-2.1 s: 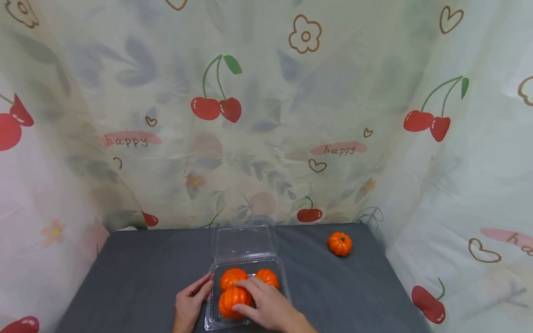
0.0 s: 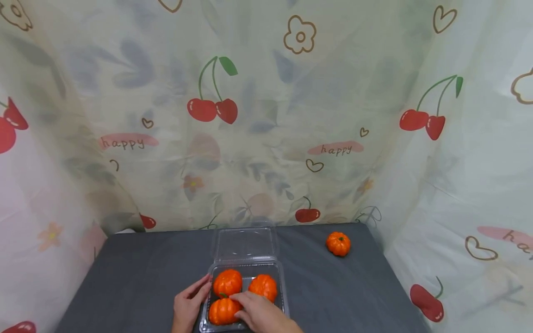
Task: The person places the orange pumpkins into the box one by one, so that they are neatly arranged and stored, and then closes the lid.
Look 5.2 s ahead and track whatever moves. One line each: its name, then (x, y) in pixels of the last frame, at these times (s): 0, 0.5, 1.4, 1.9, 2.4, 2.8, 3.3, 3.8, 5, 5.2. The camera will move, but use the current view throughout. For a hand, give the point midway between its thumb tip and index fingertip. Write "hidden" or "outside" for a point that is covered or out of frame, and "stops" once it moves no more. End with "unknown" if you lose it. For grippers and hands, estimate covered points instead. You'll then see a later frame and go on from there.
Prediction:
right hand: (233, 304) (236, 300) (249, 280) (260, 275) (274, 267) (284, 262) (297, 254) (311, 248) (327, 240) (327, 242)

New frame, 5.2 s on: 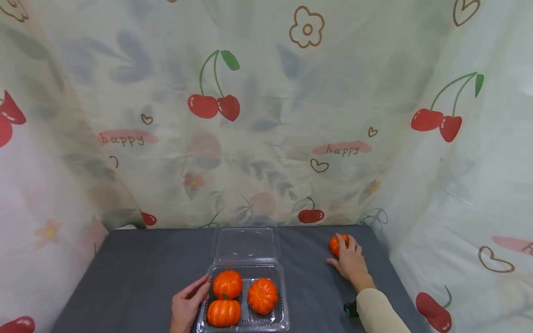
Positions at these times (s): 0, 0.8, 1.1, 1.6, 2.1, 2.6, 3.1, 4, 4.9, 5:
small orange pumpkin: (341, 245) (338, 252) (338, 253) (335, 255) (331, 256) (321, 255) (315, 252) (302, 255) (290, 264) (288, 266)
right hand: (331, 244) (331, 250) (330, 251) (328, 252) (324, 250) (315, 249) (309, 246) (299, 245) (287, 251) (285, 252)

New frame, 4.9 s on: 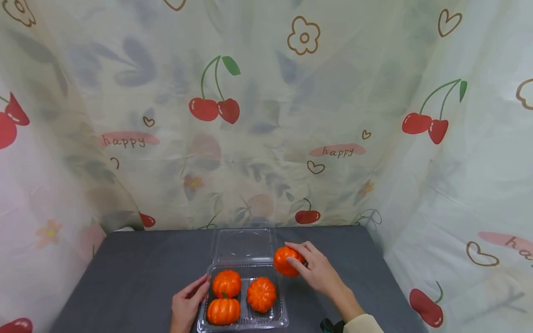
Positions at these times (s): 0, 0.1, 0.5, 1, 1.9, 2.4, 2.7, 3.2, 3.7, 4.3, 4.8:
small orange pumpkin: (288, 261) (287, 263) (281, 274) (273, 291) (265, 306) (265, 306) (265, 306) (263, 305) (261, 309) stops
small orange pumpkin: (261, 294) (261, 294) (261, 294) (261, 294) (261, 294) (261, 294) (261, 294) (263, 283) stops
right hand: (285, 249) (283, 250) (277, 258) (269, 276) (261, 292) (262, 291) (262, 291) (261, 294) (261, 298) (262, 300) (271, 279)

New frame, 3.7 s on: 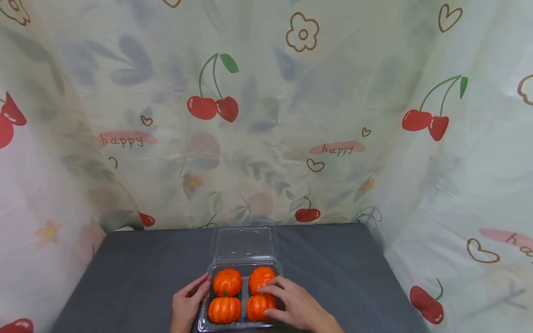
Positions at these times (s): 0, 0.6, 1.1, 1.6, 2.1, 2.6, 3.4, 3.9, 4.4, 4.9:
right hand: (262, 297) (263, 299) (271, 278) (278, 257) (280, 254) (278, 255) (277, 252) stops

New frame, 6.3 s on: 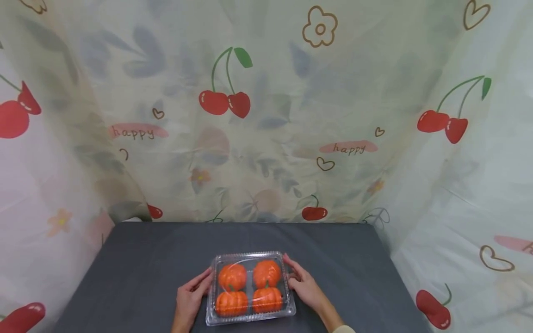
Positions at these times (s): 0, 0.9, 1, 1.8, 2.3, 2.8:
clear plastic clamshell box: (250, 287) (251, 273) (251, 268) (251, 253) stops
small orange pumpkin: (232, 303) (234, 287) (234, 282) (234, 265) stops
small orange pumpkin: (267, 301) (267, 285) (268, 281) (266, 265) stops
small orange pumpkin: (267, 274) (268, 261) (268, 258) (268, 245) stops
small orange pumpkin: (232, 277) (236, 263) (236, 260) (237, 246) stops

